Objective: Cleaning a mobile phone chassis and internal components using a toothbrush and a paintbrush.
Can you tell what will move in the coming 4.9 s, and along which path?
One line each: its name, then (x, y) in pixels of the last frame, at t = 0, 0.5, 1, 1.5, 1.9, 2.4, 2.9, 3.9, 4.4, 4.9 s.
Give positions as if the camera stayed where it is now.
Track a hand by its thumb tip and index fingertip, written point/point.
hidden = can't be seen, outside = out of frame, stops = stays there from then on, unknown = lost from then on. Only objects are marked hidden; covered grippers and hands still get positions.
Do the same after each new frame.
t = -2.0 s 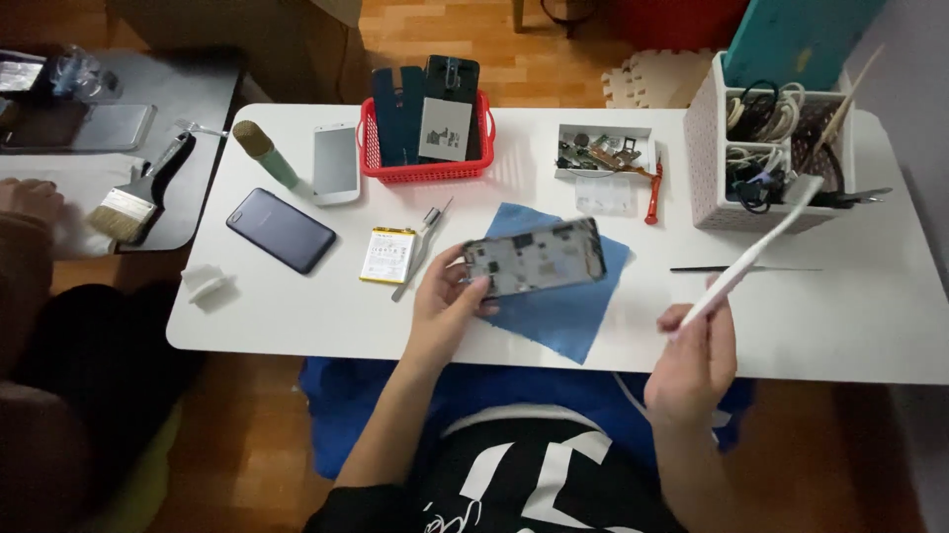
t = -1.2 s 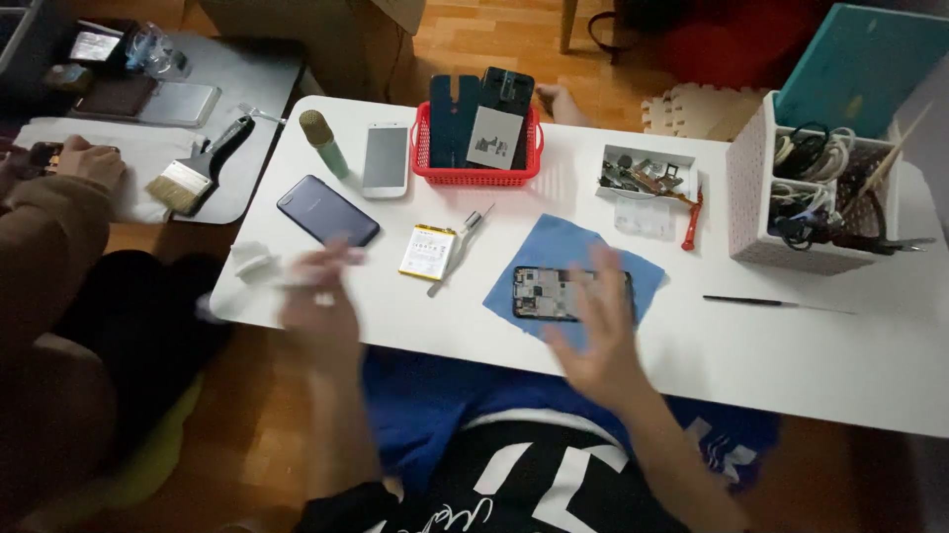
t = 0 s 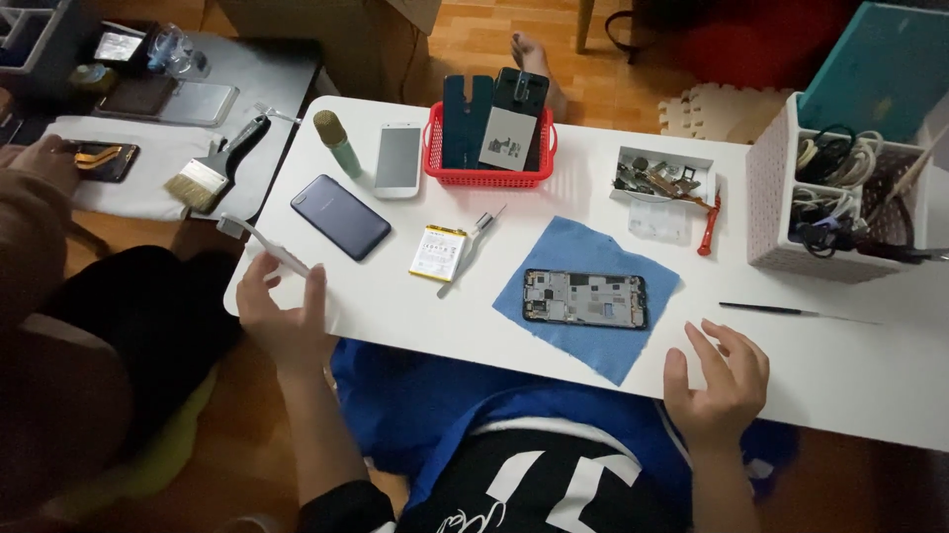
white and pink toothbrush: (276, 252) (265, 262) (260, 269) (238, 250) (216, 223) (217, 228) (204, 228) (266, 234) (200, 187) (220, 128)
black-handled paintbrush: (216, 167) (216, 167) (216, 167) (216, 167) (216, 167) (219, 166) (218, 166) (247, 169) (247, 169) hidden
left hand: (310, 265)/(270, 252) (298, 264)/(303, 269) (291, 271)/(303, 274) (268, 277)/(279, 273) (250, 271)/(207, 238) (243, 263)/(211, 217) (251, 262)/(210, 229) (268, 286)/(257, 242) (227, 236)/(234, 215) (271, 114)/(264, 113)

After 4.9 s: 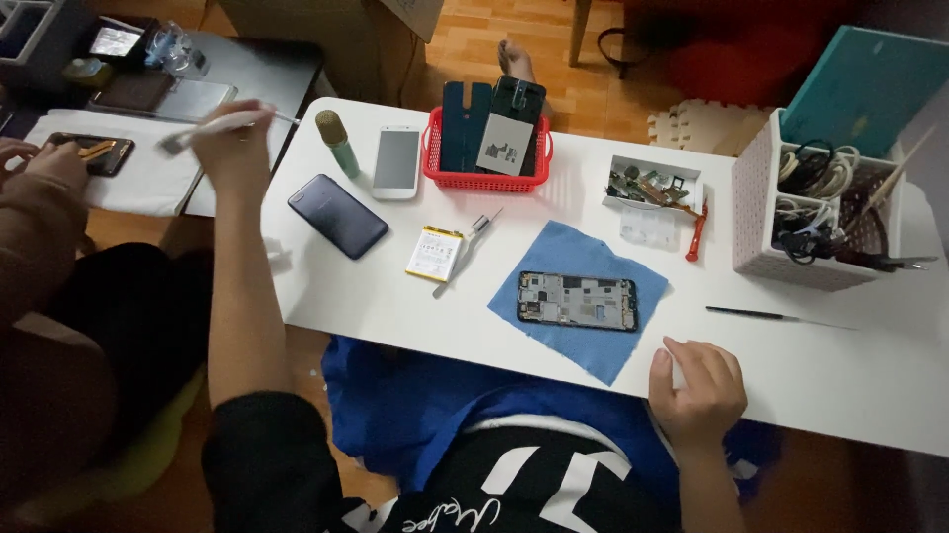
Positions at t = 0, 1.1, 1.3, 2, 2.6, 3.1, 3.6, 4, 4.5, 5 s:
white and pink toothbrush: (222, 124) (283, 98) stops
black-handled paintbrush: hidden (262, 149) (261, 157) (273, 171) (285, 167) (259, 202) (637, 347) (573, 282) (580, 283) (581, 284)
left hand: (274, 112)/(267, 112) (270, 163)/(257, 149) (263, 167)/(259, 140) (263, 174)/(235, 159) (291, 176)/(273, 175) (290, 211)/(280, 224) (578, 362)/(573, 338) (532, 324)/(530, 318) stops
right hand: (666, 350)/(666, 341) (669, 350)/(667, 342) (670, 351)/(667, 343) (670, 348)/(666, 343) (671, 350)/(667, 344) (662, 351)/(661, 343) (617, 334)/(606, 308) (561, 266)/(549, 267) (575, 264)/(560, 261) (576, 263)/(557, 263)

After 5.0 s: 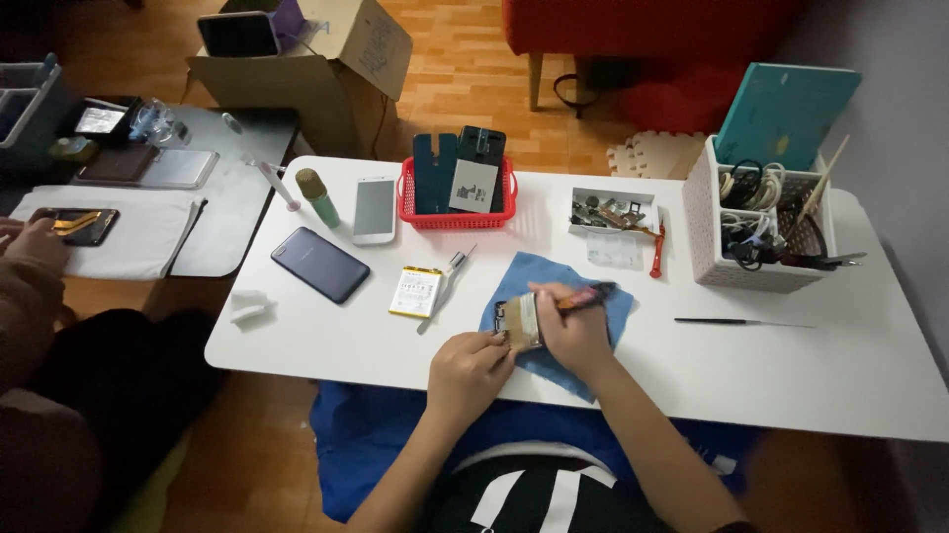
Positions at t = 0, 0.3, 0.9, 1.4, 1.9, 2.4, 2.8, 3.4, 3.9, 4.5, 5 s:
black-handled paintbrush: (555, 308) (554, 310) (572, 312) (569, 305) (568, 304) (576, 304) (585, 306) (583, 299) (586, 301) (599, 298) (603, 301)
left hand: (512, 351)/(506, 349) (514, 351)/(507, 349) (517, 350)/(506, 351) (516, 348)/(507, 351) (513, 348)/(508, 348) (573, 391)/(546, 316) (576, 387)/(545, 318) (577, 380)/(546, 318) stops
right hand: (546, 288)/(529, 290) (541, 291)/(529, 293) (565, 292)/(555, 308) (560, 292)/(551, 306) (555, 295)/(557, 305) (557, 306)/(552, 288) (570, 306)/(567, 290) (584, 300)/(572, 281) (568, 295)/(556, 285) (581, 290)/(575, 283) (588, 297)/(582, 292)

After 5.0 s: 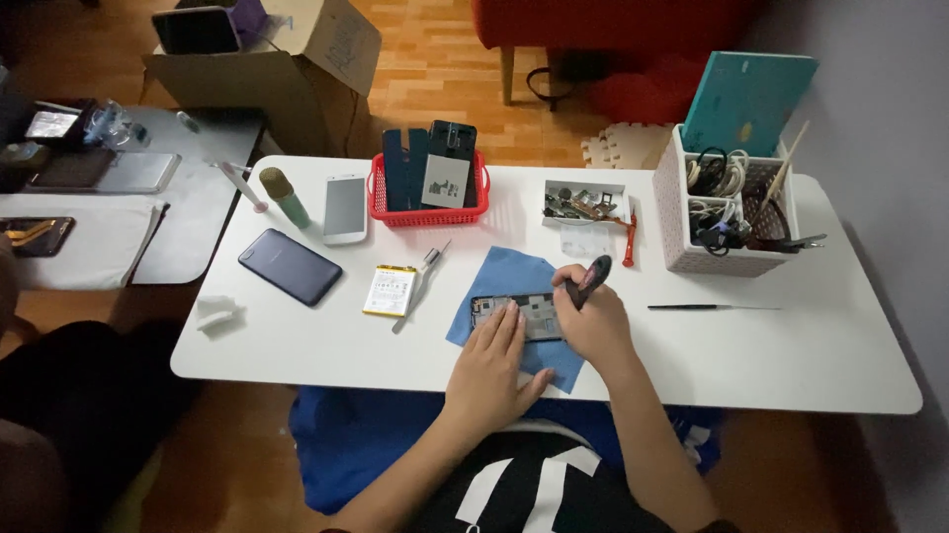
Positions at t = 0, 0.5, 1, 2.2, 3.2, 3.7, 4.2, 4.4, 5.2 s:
black-handled paintbrush: (577, 293) (588, 291) (588, 291) (587, 294) (582, 300) (598, 311) (606, 310) (588, 299) (604, 309)
right hand: (563, 290)/(556, 285) (572, 287)/(564, 280) (570, 289)/(566, 282) (567, 289)/(565, 284) (564, 293)/(565, 284) (578, 295)/(574, 285) (583, 291)/(579, 282) (566, 290)/(568, 285) (576, 292)/(576, 283)

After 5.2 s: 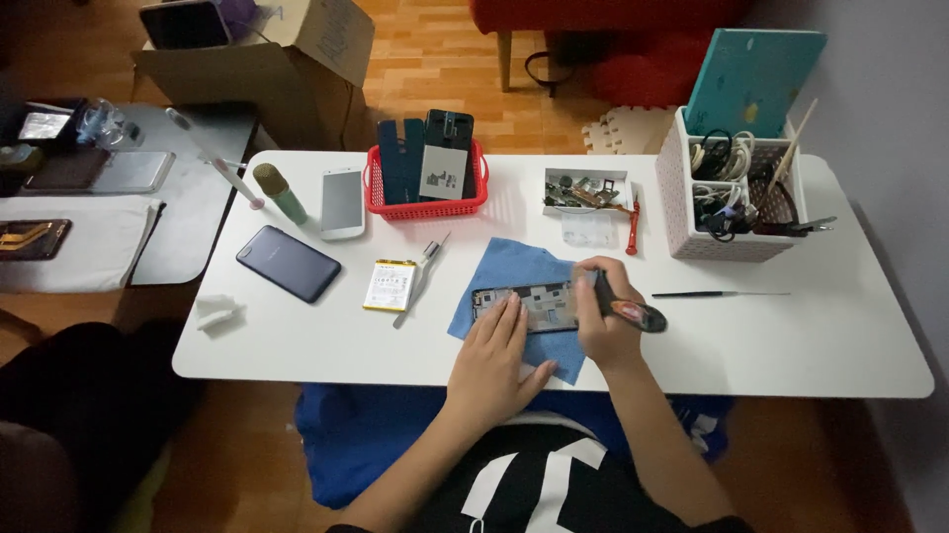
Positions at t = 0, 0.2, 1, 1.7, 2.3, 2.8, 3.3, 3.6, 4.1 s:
black-handled paintbrush: (607, 298) (589, 289) (590, 295) (582, 292) (585, 284) (569, 287) (568, 281) (550, 291) (556, 287)
right hand: (578, 281)/(577, 272) (571, 278)/(569, 275) (568, 278)/(566, 277) (557, 282)/(557, 273) (571, 278)/(575, 261) (559, 286)/(572, 263) (556, 279)/(562, 267) (543, 288)/(536, 287) (536, 287)/(543, 290)

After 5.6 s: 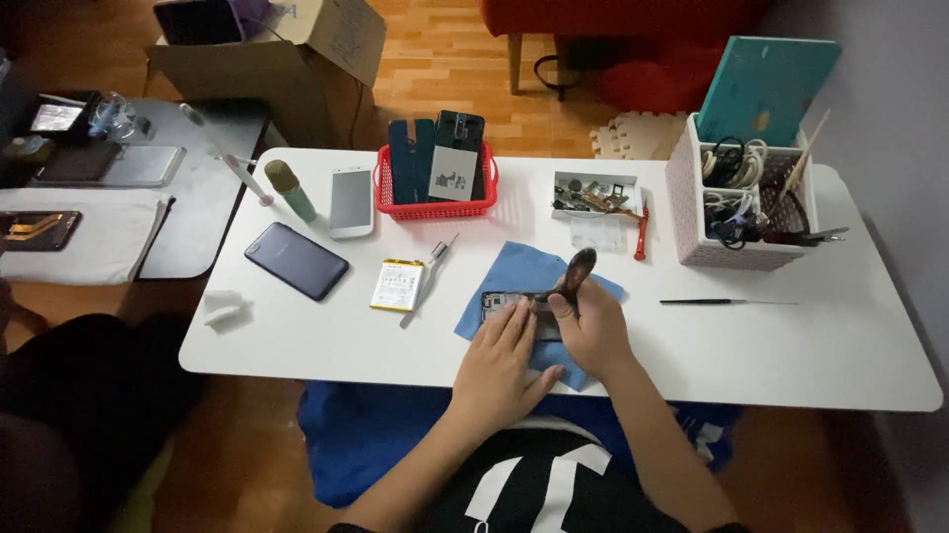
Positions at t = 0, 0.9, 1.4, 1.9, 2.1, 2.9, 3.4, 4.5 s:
left hand: (562, 371)/(534, 318) (561, 371)/(534, 319) (560, 371)/(534, 319) (562, 370)/(534, 318) (563, 371)/(534, 318) (563, 371)/(534, 318) (563, 371)/(535, 318) (525, 488)/(607, 508)

